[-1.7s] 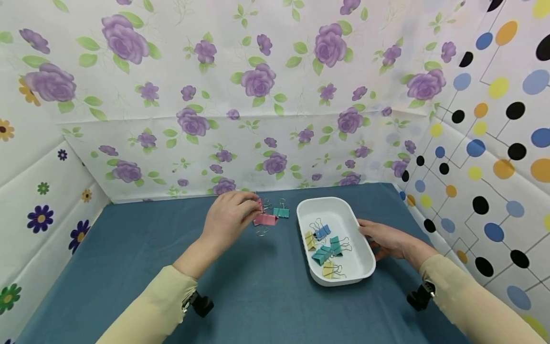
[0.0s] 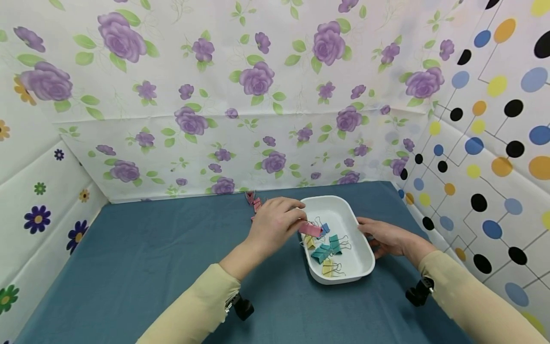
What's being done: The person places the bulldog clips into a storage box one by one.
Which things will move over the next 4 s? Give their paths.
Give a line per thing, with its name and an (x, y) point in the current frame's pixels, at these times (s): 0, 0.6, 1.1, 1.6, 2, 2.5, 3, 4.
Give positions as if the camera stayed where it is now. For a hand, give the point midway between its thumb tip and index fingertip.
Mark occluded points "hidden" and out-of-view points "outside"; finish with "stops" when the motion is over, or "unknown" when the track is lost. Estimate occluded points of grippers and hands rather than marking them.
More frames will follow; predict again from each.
pink bulldog clip: (311, 229) (322, 234) (333, 238) (341, 242) (340, 248) (338, 253) stops
left hand: (302, 220) (314, 223) (325, 226) (333, 230) (337, 231) (335, 228) (323, 220) (296, 209)

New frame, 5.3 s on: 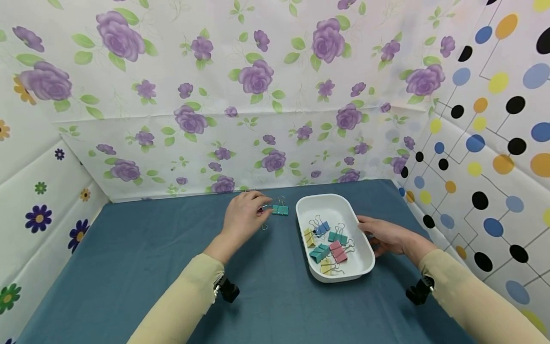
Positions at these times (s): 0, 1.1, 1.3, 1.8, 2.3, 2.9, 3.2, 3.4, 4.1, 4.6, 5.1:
left hand: (269, 205) (257, 214) (256, 216) (256, 217) (257, 218) (257, 218) (257, 218) (256, 218) (253, 215) stops

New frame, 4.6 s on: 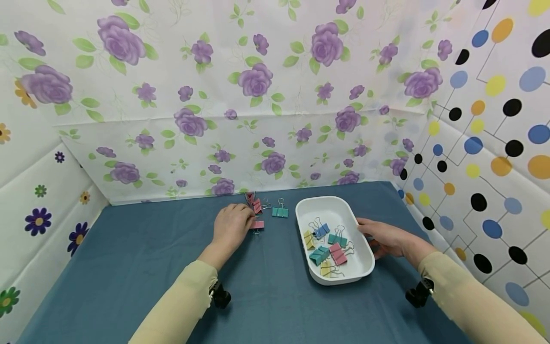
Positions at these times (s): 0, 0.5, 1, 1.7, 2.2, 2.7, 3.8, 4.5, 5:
pink bulldog clip: (258, 225) (256, 225) (254, 223) (254, 221) (254, 221) (254, 222) (255, 223) (265, 222) (274, 218)
left hand: (251, 216) (250, 216) (248, 215) (248, 214) (248, 215) (247, 215) (248, 217) (257, 215) (266, 211)

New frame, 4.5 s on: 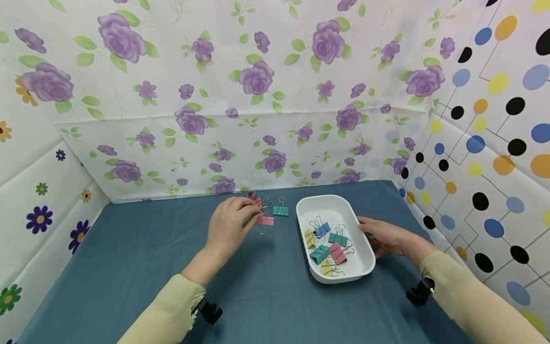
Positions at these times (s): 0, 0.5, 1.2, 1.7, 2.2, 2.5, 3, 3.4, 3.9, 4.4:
pink bulldog clip: (266, 221) (274, 217) (287, 208) (295, 206) (301, 202) (304, 201) (310, 201) (313, 203) (315, 204) (316, 225)
left hand: (258, 214) (267, 210) (280, 202) (289, 198) (295, 194) (298, 193) (303, 194) (307, 195) stops

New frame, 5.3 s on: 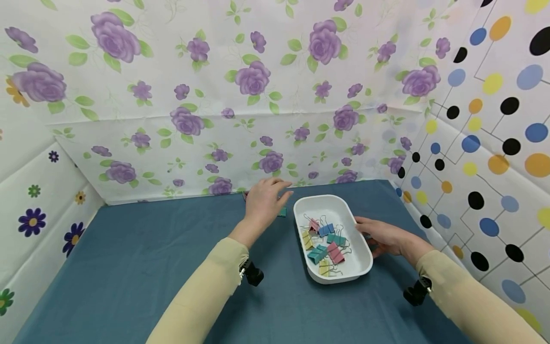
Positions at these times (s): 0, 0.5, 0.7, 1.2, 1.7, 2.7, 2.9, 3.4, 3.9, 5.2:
pink bulldog clip: (256, 206) (256, 206) (256, 206) (256, 206) (256, 206) (256, 205) (256, 206) (255, 210) (253, 217) (250, 228)
left hand: (289, 188) (275, 185) (269, 184) (258, 192) (260, 207) (262, 213) (261, 214) (258, 220) (255, 228) (248, 237)

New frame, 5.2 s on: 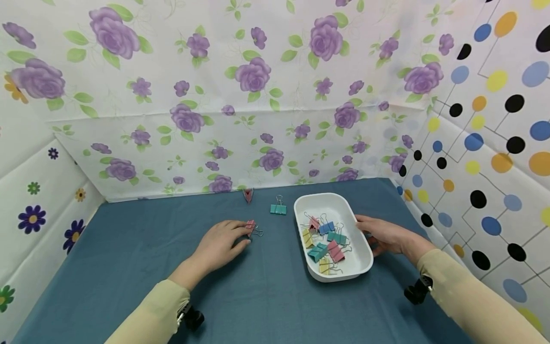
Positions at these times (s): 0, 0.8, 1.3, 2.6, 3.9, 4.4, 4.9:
pink bulldog clip: (250, 226) (251, 228) (252, 228) (256, 227) (257, 216) (259, 212) (269, 211)
left hand: (248, 235) (253, 226) (253, 225) (251, 220) (250, 210) (253, 206) (262, 204)

